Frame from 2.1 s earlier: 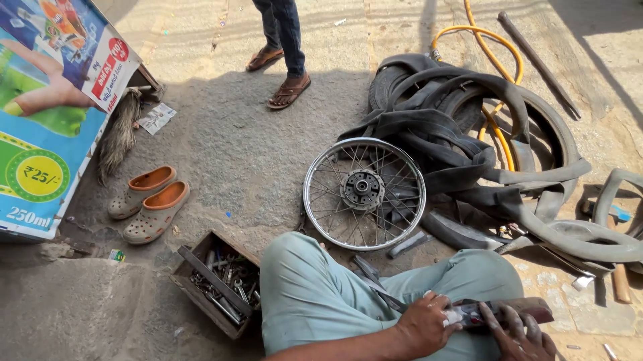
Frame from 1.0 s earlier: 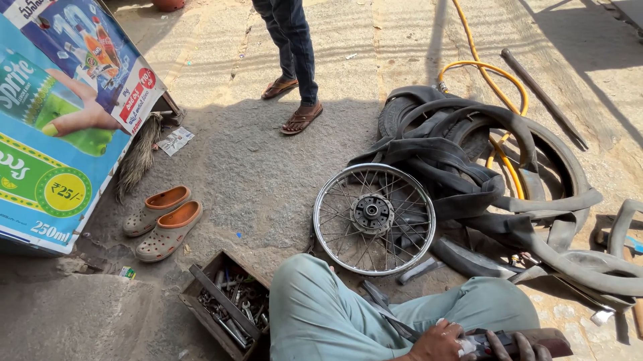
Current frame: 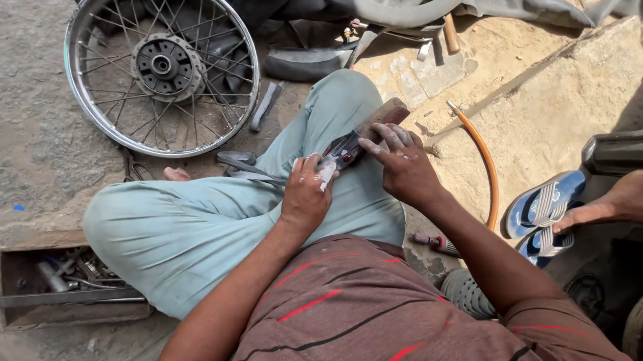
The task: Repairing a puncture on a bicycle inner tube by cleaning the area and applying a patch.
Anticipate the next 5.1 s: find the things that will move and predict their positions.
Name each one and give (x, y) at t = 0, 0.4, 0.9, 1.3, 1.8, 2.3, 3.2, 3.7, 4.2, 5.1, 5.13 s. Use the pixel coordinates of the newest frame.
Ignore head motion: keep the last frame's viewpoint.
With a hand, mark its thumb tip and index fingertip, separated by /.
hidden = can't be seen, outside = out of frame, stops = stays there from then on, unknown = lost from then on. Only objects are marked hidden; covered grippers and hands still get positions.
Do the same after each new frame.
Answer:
black rubber strip: (273, 180) (273, 172) (268, 170) (268, 173) (267, 175) (268, 172) (268, 174) (269, 174) (268, 177) (279, 121) (277, 120)
wooden block: (376, 124) (376, 124) (376, 124) (376, 124) (376, 124) (376, 124) (376, 124) (376, 124) (384, 129) (414, 90) (418, 91)
left hand: (334, 176)/(332, 166) (337, 173)/(335, 164) (336, 172)/(335, 162) (338, 171)/(336, 164) (338, 172)/(334, 164) (338, 172)/(334, 166) (338, 172)/(335, 168) (338, 173)/(335, 167) (338, 173)/(335, 167) (278, 151)/(279, 133) (276, 152)/(276, 135)
right hand: (389, 163)/(358, 140) (382, 171)/(349, 150) (380, 171)/(346, 150) (377, 169)/(343, 150) (383, 165)/(350, 138) (383, 158)/(352, 131) (373, 170)/(337, 151) (380, 163)/(349, 134) (389, 157)/(360, 134) (419, 117)/(443, 80) (417, 119)/(441, 87)

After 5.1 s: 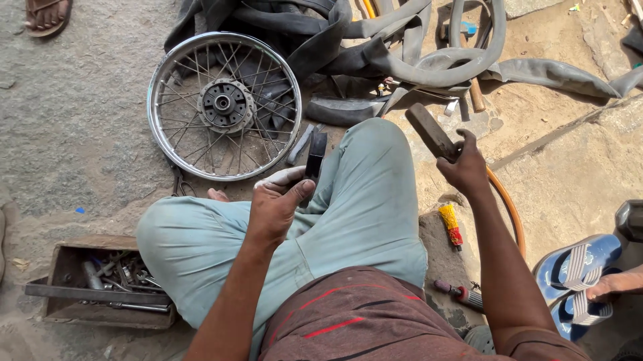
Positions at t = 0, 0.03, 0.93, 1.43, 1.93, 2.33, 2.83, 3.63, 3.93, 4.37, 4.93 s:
black rubber strip: (315, 158) (315, 157) (189, 143) (173, 132) (178, 131) (155, 118) (219, 155) (279, 175) (285, 174) (291, 189) (287, 193)
left hand: (313, 185)/(313, 169) (311, 186)/(312, 170) (100, 70)/(109, 68) unknown
right hand: (439, 162)/(463, 130) (437, 163)/(461, 135) (256, 212)/(244, 204) (311, 198)/(292, 169) (323, 206)/(315, 201) (294, 203)/(303, 181) (287, 173)/(283, 159) (289, 178)/(279, 172) (302, 170)/(299, 163) (310, 184)/(312, 172) (302, 184)/(304, 177)

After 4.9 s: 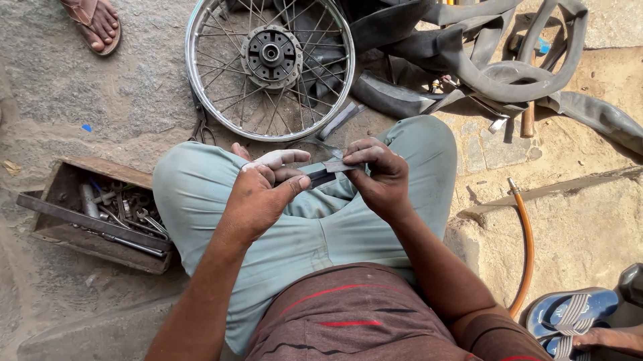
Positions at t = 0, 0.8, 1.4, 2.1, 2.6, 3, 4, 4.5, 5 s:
black rubber strip: (325, 174) (316, 171) (312, 166) (312, 165) (313, 162) stops
left hand: (308, 181)/(308, 156) (298, 157)/(296, 138) (300, 161)/(297, 134) (303, 163)/(301, 133) (304, 162)/(304, 135) (301, 158)/(303, 135) (311, 165)/(306, 136) (309, 163)/(305, 135) (300, 160)/(292, 127)
right hand: (342, 169)/(349, 163) (347, 140)/(328, 142) (329, 164)/(330, 159) (327, 164)/(327, 159) (327, 162)/(328, 161) (335, 157)/(335, 158) (331, 162)/(331, 162) (331, 161)/(330, 156) (336, 157)/(338, 161)

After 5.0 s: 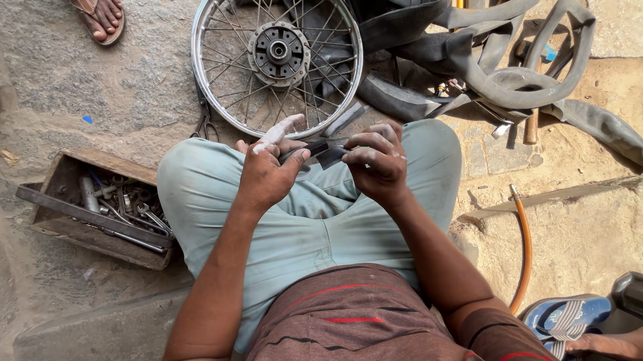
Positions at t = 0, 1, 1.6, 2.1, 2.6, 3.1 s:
black rubber strip: (323, 152) (342, 172) (345, 177) (335, 168) stops
left hand: (309, 155)/(302, 120) (323, 175)/(321, 127) (316, 176)/(320, 130) (315, 167)/(327, 120) (318, 173)/(332, 130) (316, 174)/(330, 135)
right hand: (345, 154)/(348, 158) (363, 181)/(372, 190) (366, 183)/(375, 191) (364, 181)/(362, 173) (356, 173)/(356, 162) (350, 173)/(352, 161)

